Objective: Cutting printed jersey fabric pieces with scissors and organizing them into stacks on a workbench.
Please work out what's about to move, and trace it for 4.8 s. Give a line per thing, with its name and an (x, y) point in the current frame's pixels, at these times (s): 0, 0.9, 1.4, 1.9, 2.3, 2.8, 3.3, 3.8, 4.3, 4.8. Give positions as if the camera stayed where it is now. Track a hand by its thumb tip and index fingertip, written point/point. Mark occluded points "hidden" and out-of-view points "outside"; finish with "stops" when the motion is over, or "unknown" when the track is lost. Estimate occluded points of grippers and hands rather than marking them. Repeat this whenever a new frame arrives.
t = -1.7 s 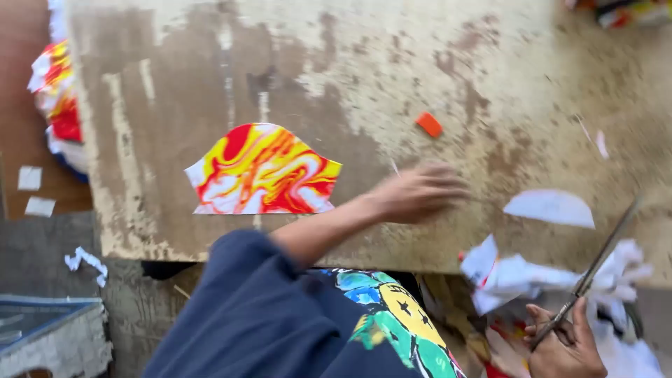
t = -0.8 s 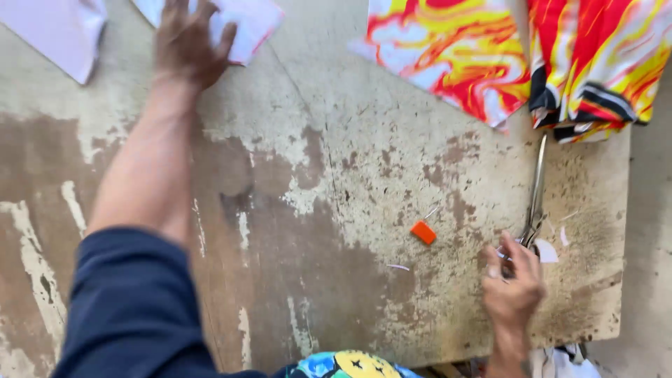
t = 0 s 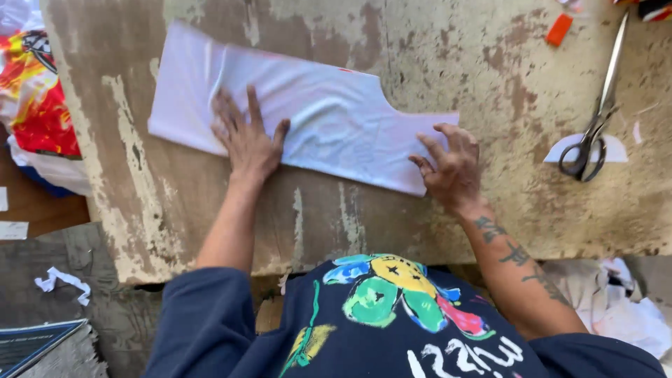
jersey front panel with basketball logo: hidden (299, 178) (297, 179) (1, 362) (293, 254) (275, 183) (268, 188) (286, 212) (297, 215) (300, 214)
jersey back panel with number 25: (304, 121) (322, 222) (346, 213) (314, 170) (385, 55) stops
left hand: (286, 122)/(248, 89) (299, 238)/(294, 235) (273, 174)/(273, 173) outside (290, 263)/(275, 256) (145, 188)/(146, 175) (265, 225)/(233, 200) (287, 190)/(276, 174) (299, 153)/(297, 154) (313, 155)/(305, 142)
right hand: (424, 147)/(429, 127) (446, 198)/(458, 203) (374, 247)/(388, 223) (327, 148)/(330, 136) (282, 274)/(263, 217) (431, 162)/(409, 156) (361, 225)/(374, 186) (390, 215)/(398, 197) (396, 154)/(406, 158) (412, 154)/(421, 151)

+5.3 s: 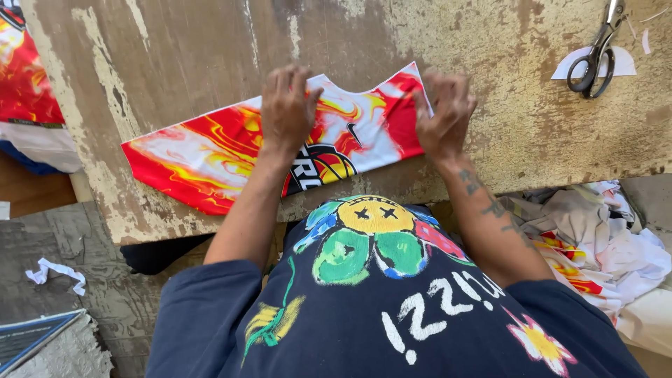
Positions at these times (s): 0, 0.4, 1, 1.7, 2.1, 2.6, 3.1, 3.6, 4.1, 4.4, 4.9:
jersey front panel with basketball logo: (307, 145) (292, 144) (292, 134) (293, 134) (295, 131) (301, 141) stops
yellow wooden ruler: hidden hidden hidden hidden hidden hidden outside outside (339, 166) (360, 181) (360, 162)
orange tailor's chalk: hidden hidden hidden hidden hidden hidden outside outside (541, 34) (509, 91) (453, 192)
left hand: (321, 90)/(313, 76) (394, 86)/(398, 73) (419, 63)/(408, 63) (419, 62)/(412, 63) (422, 65)/(412, 61) outside outside outside (379, 185)/(374, 198) (373, 179)/(387, 160) (361, 164)/(379, 147)
right hand: (412, 96)/(425, 83) (407, 179)/(417, 153) (411, 178)/(422, 157) (415, 177)/(429, 155) (413, 176)/(428, 151) (455, 129)/(478, 111) outside outside (431, 155)/(425, 156) (436, 159)/(436, 169) (449, 190)/(446, 186)

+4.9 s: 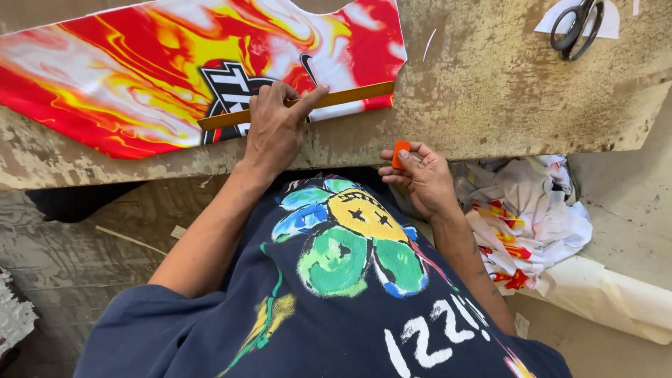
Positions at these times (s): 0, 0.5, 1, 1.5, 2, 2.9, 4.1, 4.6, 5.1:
yellow wooden ruler: (299, 106) (301, 111) (298, 112) (299, 113) (299, 113) outside stops
orange tailor's chalk: (401, 154) (390, 141) (349, 119) (348, 120) (347, 121) (377, 128) (350, 87) (354, 89) (445, 73)
left hand: (301, 109)/(324, 88) (304, 114)/(324, 94) (306, 116)/(323, 96) (307, 115)/(323, 96) (308, 116)/(323, 96) (267, 83)/(284, 62) (332, 129)/(335, 114) stops
right hand: (401, 150)/(399, 146) (387, 138)/(386, 141) (348, 123)/(355, 126) (345, 122)/(353, 125) (346, 122)/(353, 125) (375, 130)/(379, 130) (351, 84)/(363, 87) (353, 80)/(367, 89) (449, 67)/(450, 81)

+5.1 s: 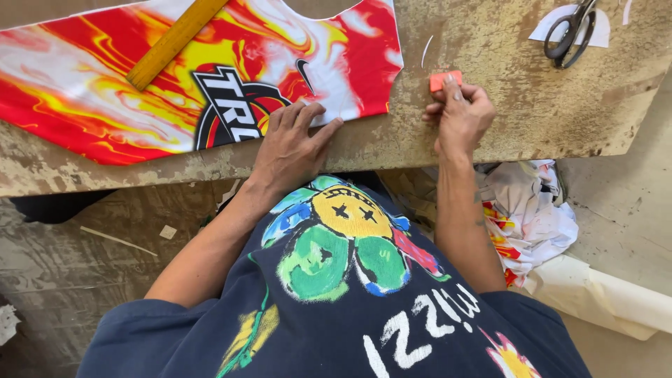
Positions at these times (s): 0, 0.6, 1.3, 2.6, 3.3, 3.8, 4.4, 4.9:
large metal scissors: (579, 19) (594, 6) (368, 254) (353, 227) (353, 230) (346, 216) (315, 204) (294, 185)
jersey front panel with basketball logo: (210, 79) (210, 79) (210, 79) (210, 79) (210, 79) (210, 79) (210, 79) (224, 96)
orange tailor's chalk: (445, 82) (458, 84) (458, 84) hidden hidden hidden hidden hidden
left hand: (329, 137)/(338, 120) (314, 128)/(311, 111) (291, 128)/(312, 109) (295, 131)/(307, 97) (290, 129)/(304, 97) (287, 127)/(303, 97) (333, 45)/(358, 10) (324, 73)/(378, 29)
right hand: (449, 76)/(449, 89) (566, 46)/(599, 17) (363, 281)/(371, 251) (334, 272)/(354, 235) (341, 272)/(351, 236) (326, 256)/(345, 223) (289, 242)/(314, 214) (261, 211)/(293, 195)

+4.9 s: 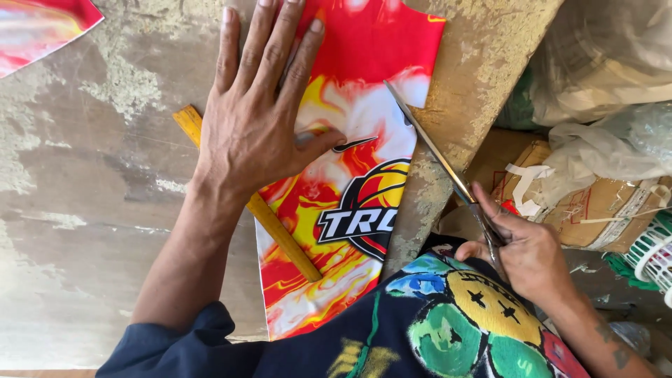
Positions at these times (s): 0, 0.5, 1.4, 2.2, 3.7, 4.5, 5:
large metal scissors: (471, 205) (463, 200) (439, 186) (426, 171) (509, 183) outside hidden
jersey front panel with basketball logo: (334, 178) (334, 177) (339, 183) (354, 184) (335, 176) (333, 214) (396, 52)
left hand: (353, 125)/(318, 26) (356, 122)/(318, 27) (370, 130)/(314, 54) (353, 122)/(323, 68) (318, 35)/outside (460, 2)/outside (469, 71)/(414, 114)
right hand: (478, 246)/(478, 194) (478, 238)/(471, 196) (422, 239)/(454, 179) (413, 228)/(441, 168) (503, 242)/(523, 173) outside unknown

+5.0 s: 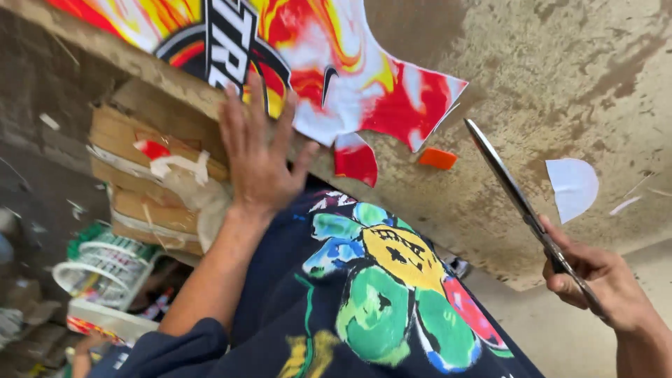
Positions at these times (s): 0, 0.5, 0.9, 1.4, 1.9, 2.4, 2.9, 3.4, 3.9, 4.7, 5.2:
large metal scissors: (543, 236) (542, 225) (505, 228) (480, 222) (480, 224) (492, 222) (502, 220) (499, 211) (505, 202) (525, 203) (508, 197)
jersey front panel with basketball logo: (278, 47) (278, 47) (278, 47) (365, 98) (366, 94) (365, 93) (367, 92) (364, 93) (361, 92) (354, 90) (355, 90)
small red and white fabric offcut: (356, 160) (387, 204) (392, 204) (397, 204) (397, 204) hidden hidden hidden hidden hidden hidden
left hand: (322, 143)/(302, 98) (380, 199)/(399, 189) (405, 176)/(406, 147) (415, 151)/(416, 152) (413, 147)/(416, 150) (421, 145)/(421, 152) (419, 147)/(418, 158) (418, 152)/(414, 158) (418, 151)/(413, 157) (418, 147)/(409, 150) (418, 140)/(410, 146)
right hand: (549, 284)/(543, 223) (567, 279)/(550, 220) (522, 269)/(501, 218) (490, 265)/(480, 224) (484, 267)/(479, 227) (513, 265)/(496, 224) (528, 264)/(502, 220) (516, 257)/(500, 210) (530, 250)/(502, 198) (568, 245)/(531, 208) (547, 239)/(510, 199)

